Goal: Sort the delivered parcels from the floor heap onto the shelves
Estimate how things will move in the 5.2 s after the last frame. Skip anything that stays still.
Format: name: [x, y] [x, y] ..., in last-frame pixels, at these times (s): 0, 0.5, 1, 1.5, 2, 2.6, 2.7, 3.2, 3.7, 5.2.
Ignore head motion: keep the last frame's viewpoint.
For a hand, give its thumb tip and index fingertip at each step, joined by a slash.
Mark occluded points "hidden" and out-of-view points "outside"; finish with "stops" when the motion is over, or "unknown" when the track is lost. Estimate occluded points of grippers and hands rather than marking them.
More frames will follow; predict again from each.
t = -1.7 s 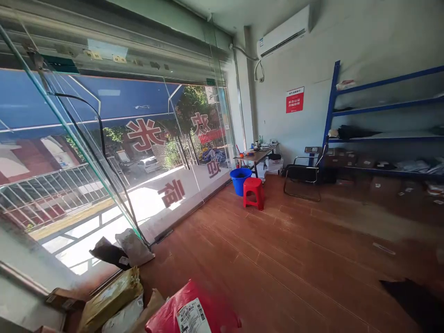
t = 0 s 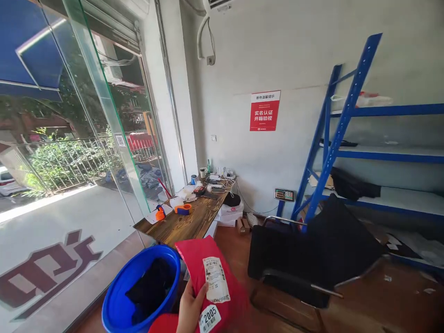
red plastic mailer parcel: [210, 280] [208, 212] [210, 190] [212, 197] stops
smartphone with charging cable: hidden [219, 188] [219, 188] [220, 188] [221, 179] [224, 177] [224, 177] [224, 179] [224, 178] [223, 185]
left hand: [209, 280]/[204, 274] [208, 201]/[204, 207] [210, 182]/[208, 187] [219, 198]/[218, 201] [228, 195]/[228, 198] [224, 174]/[223, 175] [224, 173]/[223, 174] [224, 176]/[224, 176] [223, 175]/[223, 175] [222, 183]/[221, 183]

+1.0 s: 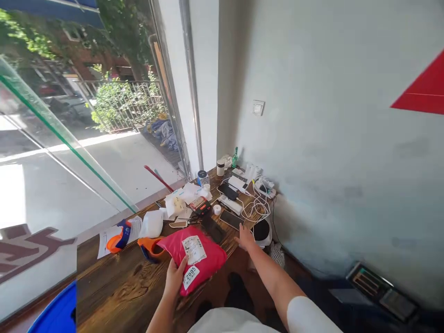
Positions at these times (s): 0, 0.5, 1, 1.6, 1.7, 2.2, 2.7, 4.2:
smartphone with charging cable: [231, 219] [232, 221] [237, 213] [241, 226] [241, 225] [239, 231] [239, 232] [230, 251]
left hand: [189, 257]/[185, 258] [204, 288]/[202, 293] [226, 307]/[224, 308] [240, 228]/[239, 223] [241, 227]/[240, 222] [238, 234]/[240, 227] [236, 233]/[238, 227] [226, 253]/[227, 245]
right hand: [236, 237]/[239, 223] [238, 228]/[236, 214] [245, 218]/[239, 210] [250, 226]/[240, 220] [249, 226]/[241, 223] [246, 229]/[240, 227] [250, 231]/[237, 227] [228, 234]/[229, 245]

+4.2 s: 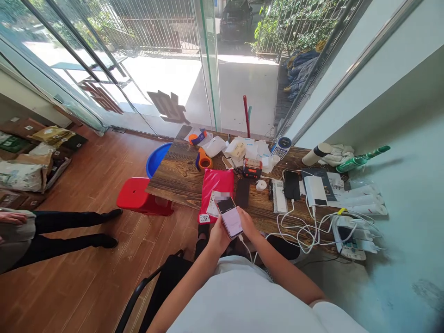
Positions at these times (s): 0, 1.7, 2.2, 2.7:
smartphone with charging cable: [230, 217] [220, 218] [223, 219] [258, 213]
left hand: [223, 214]/[231, 212] [206, 207]/[215, 212] unknown
right hand: [238, 207]/[231, 213] [227, 209]/[225, 216] [229, 210]/[226, 217] [265, 207]/[259, 211]

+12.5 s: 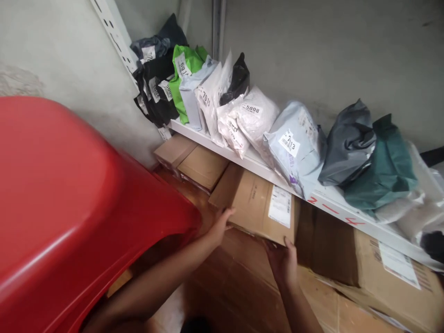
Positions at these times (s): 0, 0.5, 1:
wide flat cardboard box: [265, 207] [202, 160] [202, 160]
right hand: [285, 236]/[280, 226] [212, 175]/[218, 170] [318, 315]/[303, 281]

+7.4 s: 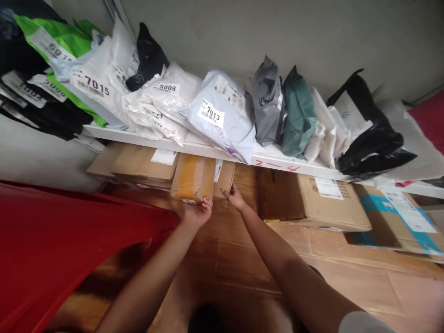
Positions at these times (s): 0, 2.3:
flat cardboard box with red-marked label: [223, 178] [211, 177]
large cardboard box with white label: [330, 200] [243, 200]
left hand: [188, 193]/[203, 192] [212, 206]/[224, 207]
right hand: [222, 189]/[228, 179] [270, 232]/[280, 205]

